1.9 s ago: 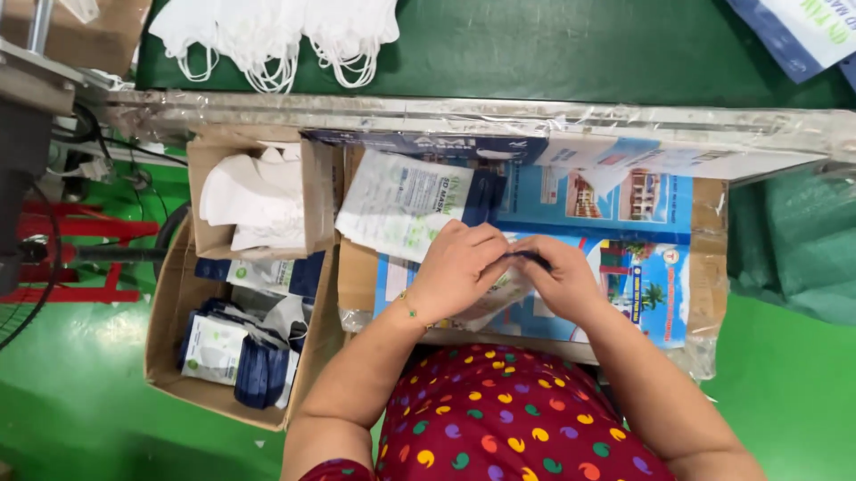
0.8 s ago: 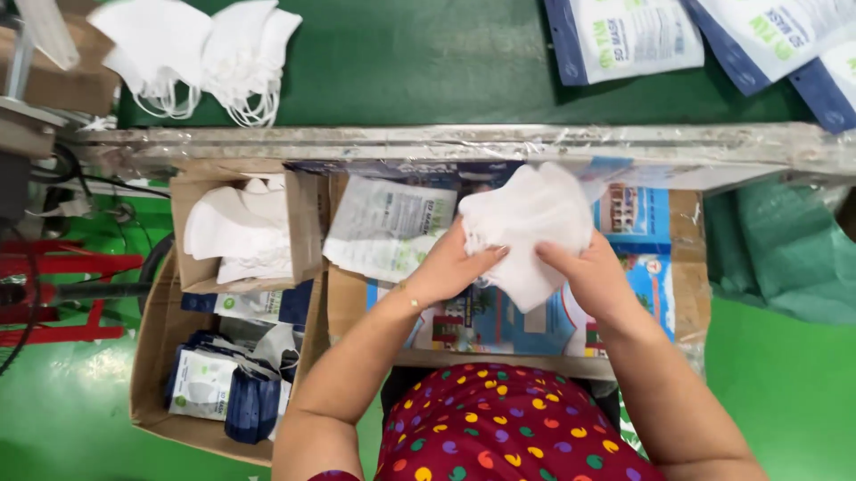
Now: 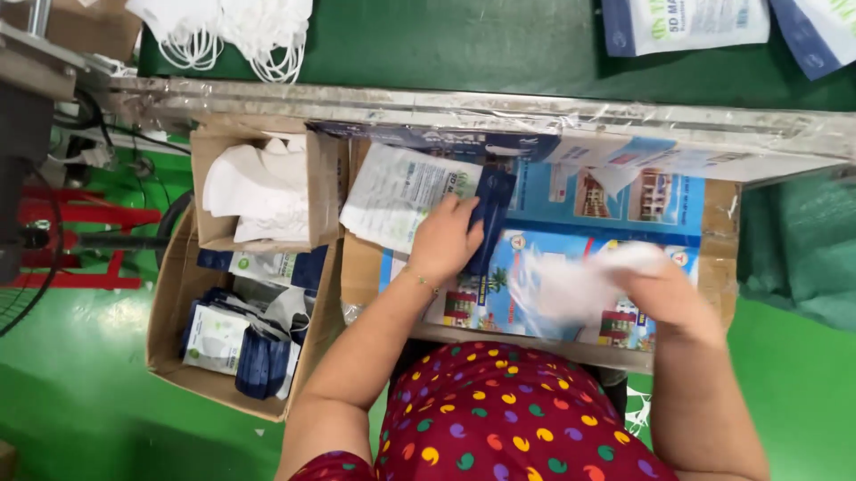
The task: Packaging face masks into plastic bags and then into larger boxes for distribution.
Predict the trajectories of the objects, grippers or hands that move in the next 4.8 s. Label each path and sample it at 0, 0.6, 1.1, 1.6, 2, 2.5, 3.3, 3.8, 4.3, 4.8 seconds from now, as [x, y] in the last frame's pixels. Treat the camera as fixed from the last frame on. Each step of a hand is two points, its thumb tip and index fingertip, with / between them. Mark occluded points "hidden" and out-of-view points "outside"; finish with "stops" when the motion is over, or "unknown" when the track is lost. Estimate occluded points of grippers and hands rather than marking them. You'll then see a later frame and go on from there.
stack of white masks: [582, 281] [541, 260] [538, 240] [520, 270] hidden hidden hidden hidden hidden hidden
white and navy mask pouch: [425, 203] [421, 212] [452, 230] [503, 271] [472, 318] [578, 148] [727, 60] stops
stack of white masks: [251, 184] [251, 184] [251, 184] [251, 184] [251, 184] [251, 184] [261, 178] [257, 169] [266, 173] [259, 174]
left hand: [479, 224]/[482, 202] [471, 211]/[460, 208] [508, 254]/[497, 251] [519, 263]/[520, 257] [510, 266]/[502, 255] [254, 196]/[210, 189] [272, 195]/[258, 201] [270, 165]/[280, 175] [267, 167]/[281, 178] [276, 168]/[287, 182]
right hand: [618, 280]/[591, 274] [562, 273]/[550, 255] [527, 248]/[525, 240] [534, 285]/[531, 280] [523, 285]/[528, 246] [635, 182]/[607, 172] [565, 230]/[552, 221] [551, 240]/[539, 233] [545, 244]/[534, 237] [543, 246]/[532, 241]

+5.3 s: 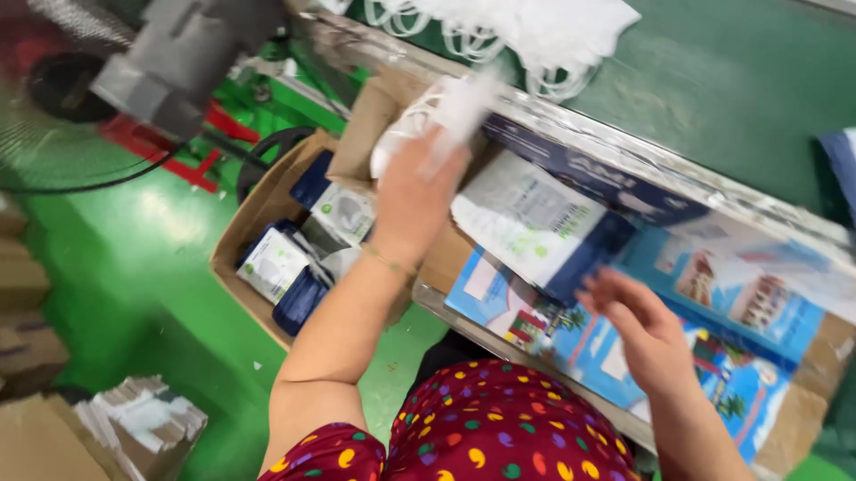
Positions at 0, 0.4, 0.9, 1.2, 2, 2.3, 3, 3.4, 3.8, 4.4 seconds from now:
stack of white masks: [457, 118] [665, 265] [654, 316] [665, 321] [651, 297] [643, 310] [706, 289] [695, 288] [656, 285] [680, 347]
left hand: [452, 175]/[455, 147] [622, 320]/[639, 307] [631, 332]/[685, 269] [624, 323]/[693, 284] [609, 321]/[664, 260] [631, 309]/[653, 277] [619, 291]/[608, 293] [606, 273]/[607, 274] [592, 264]/[592, 264] [584, 260]/[592, 238]
right hand: [612, 308]/[604, 280] [701, 291]/[677, 270] [636, 343]/[681, 299] [635, 333]/[713, 305] [620, 322]/[669, 286] [634, 312]/[637, 299] [746, 298]/[711, 270] [750, 304]/[716, 276] [672, 316]/[649, 280] [685, 360]/[680, 337]

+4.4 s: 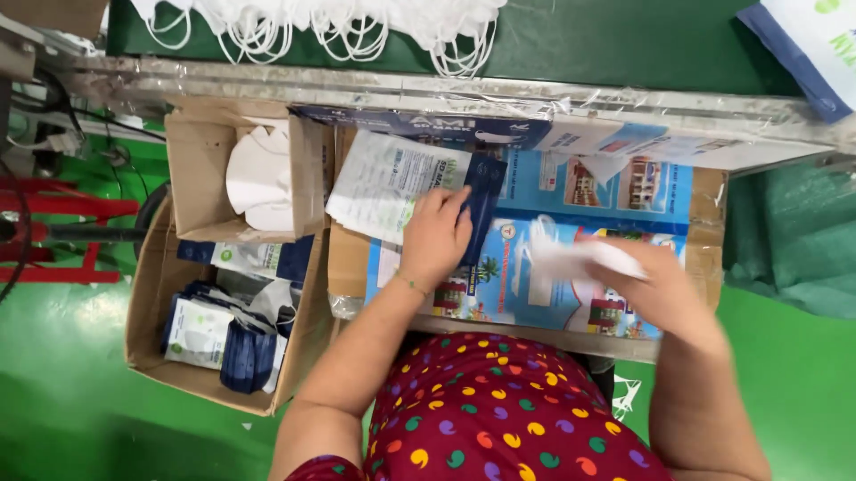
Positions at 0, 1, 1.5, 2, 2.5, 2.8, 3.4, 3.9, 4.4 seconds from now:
stack of white masks: [586, 261] [511, 232] [516, 241] hidden hidden hidden hidden hidden hidden
white and navy mask pouch: [415, 194] [436, 193] [456, 284] [447, 307] [603, 138] [714, 1] [714, 1] [714, 1] hidden
stack of white masks: [452, 20] [452, 20] [452, 20] [452, 20] [452, 20] outside [537, 231] [651, 228] [576, 224]
white and navy mask pouch: hidden hidden [415, 190] [415, 190] [415, 190] [415, 190] [415, 190] [395, 186] [414, 184]
left hand: [472, 217]/[472, 192] [485, 222]/[479, 221] [486, 230]/[484, 213] [486, 240]/[477, 235] [482, 82]/[467, 18] outside [522, 262]/[538, 183] [443, 200]/[443, 178] [484, 195]/[475, 196]
right hand: [594, 270]/[584, 251] [516, 226]/[527, 211] [519, 262]/[511, 252] [512, 252]/[508, 221] [655, 168]/[619, 151] [594, 208]/[578, 189] [526, 261]/[553, 209] [591, 232]/[584, 224] [551, 233]/[548, 213]

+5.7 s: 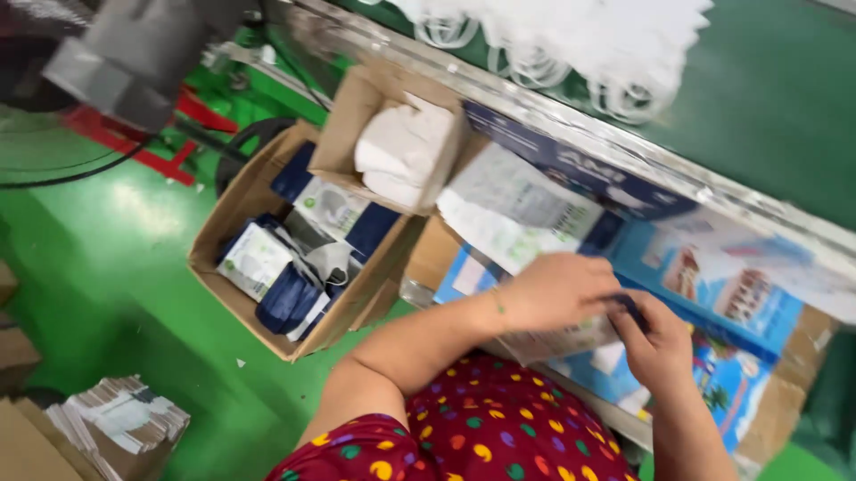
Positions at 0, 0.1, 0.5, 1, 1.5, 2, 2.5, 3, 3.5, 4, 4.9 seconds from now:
white and navy mask pouch: [568, 331] [563, 331] [760, 237] hidden hidden hidden outside hidden hidden hidden hidden
bunch of white masks: [401, 147] [401, 147] [401, 147] [400, 147] [385, 120] [444, 100] [641, 227] [643, 260] [616, 266] [612, 270] [627, 276]
left hand: [605, 304]/[609, 288] [600, 314]/[611, 296] [400, 138]/[385, 137] [415, 152]/[377, 121] [397, 120]/[387, 112] [431, 125]/[420, 101] [515, 193]/[508, 174] [417, 152]/[403, 148] [409, 156]/[385, 110] [403, 142]/[398, 119] [499, 153]/[503, 133]
right hand: [612, 311]/[613, 291] [611, 307]/[611, 299] [784, 291]/[762, 264] [689, 277]/[680, 267] [668, 280]/[658, 266] [623, 266]/[623, 237] [649, 250]/[653, 238] [651, 271]/[658, 237] [636, 274]/[638, 249] [636, 274]/[631, 250] [646, 279]/[643, 249]

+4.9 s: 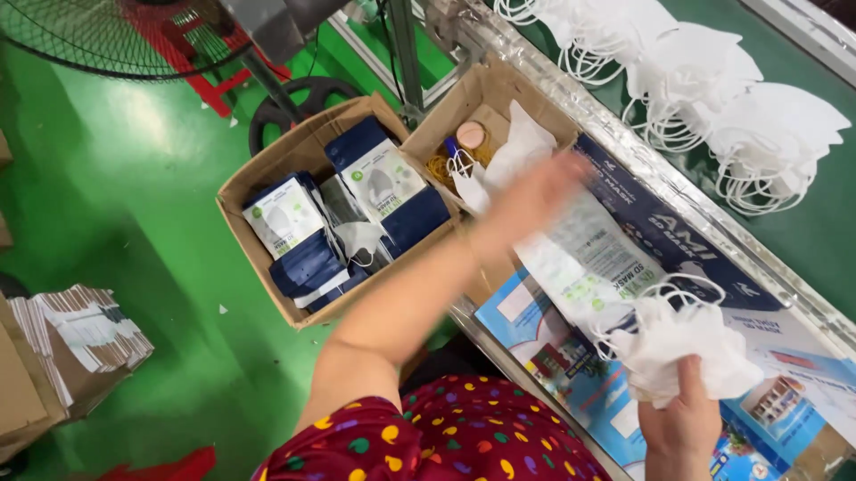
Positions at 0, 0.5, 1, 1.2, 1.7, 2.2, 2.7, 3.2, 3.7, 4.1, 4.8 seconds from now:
bunch of white masks: [685, 350] [669, 346] [703, 336] [706, 317] [694, 294] [647, 297] [673, 326] [638, 311] [649, 352] [635, 359] [700, 375]
small bunch of white masks: [522, 147] [520, 149] [491, 78] [612, 197] [643, 245] hidden hidden hidden hidden hidden hidden
white and navy mask pouch: [591, 267] [591, 267] [591, 267] [591, 267] [591, 267] [591, 267] [591, 267] [591, 267] [591, 267] [591, 267] [606, 248]
left hand: [582, 192]/[589, 174] [515, 160]/[494, 145] [487, 85]/[480, 71] [584, 216]/[586, 201] [599, 253]/[612, 260] [615, 298]/[632, 307] [462, 181]/[447, 124] [615, 321]/[613, 252] [631, 355]/[700, 307] [624, 330]/[689, 327] [608, 298]/[618, 286]
right hand: [692, 355]/[694, 324] [668, 361]/[668, 338] [710, 349]/[716, 321] [686, 317]/[723, 291] [665, 308]/[708, 284] [636, 316]/[662, 291] [689, 339]/[698, 311] [660, 339]/[653, 311] [628, 368]/[660, 348] [614, 358]/[659, 334] [693, 397]/[709, 378]

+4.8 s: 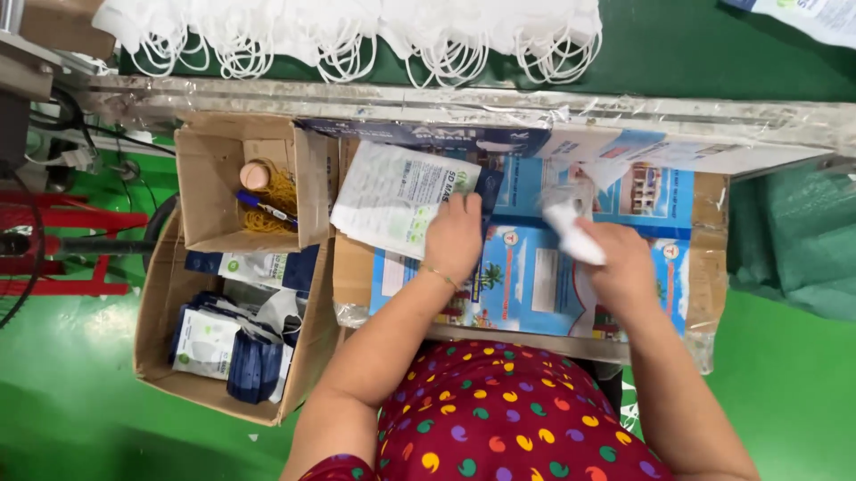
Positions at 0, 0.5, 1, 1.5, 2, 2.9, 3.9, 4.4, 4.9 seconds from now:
bunch of white masks: [572, 227] [530, 233] [543, 235] hidden hidden hidden hidden hidden hidden
white and navy mask pouch: [415, 198] [464, 192] [451, 327] [435, 283] [546, 233] hidden hidden hidden hidden
stack of white masks: [551, 24] [551, 24] [551, 24] [551, 24] [551, 24] outside [554, 213] [591, 239] [618, 244]
white face mask: hidden hidden hidden hidden hidden hidden [751, 37] [751, 37] [768, 28]
left hand: [473, 219]/[473, 204] [492, 246]/[485, 240] [516, 231]/[511, 226] [479, 195]/[479, 190] [541, 216]/[533, 210] [648, 13]/outside [533, 231]/[560, 172] [689, 93]/[720, 61] [767, 67]/[744, 57]
right hand: [581, 248]/[579, 224] [528, 230]/[533, 218] [548, 250]/[535, 234] [546, 247]/[539, 225] [552, 230]/[547, 215] [667, 236]/[656, 212] [548, 244]/[559, 212] [592, 245]/[596, 226] [620, 254]/[623, 241]

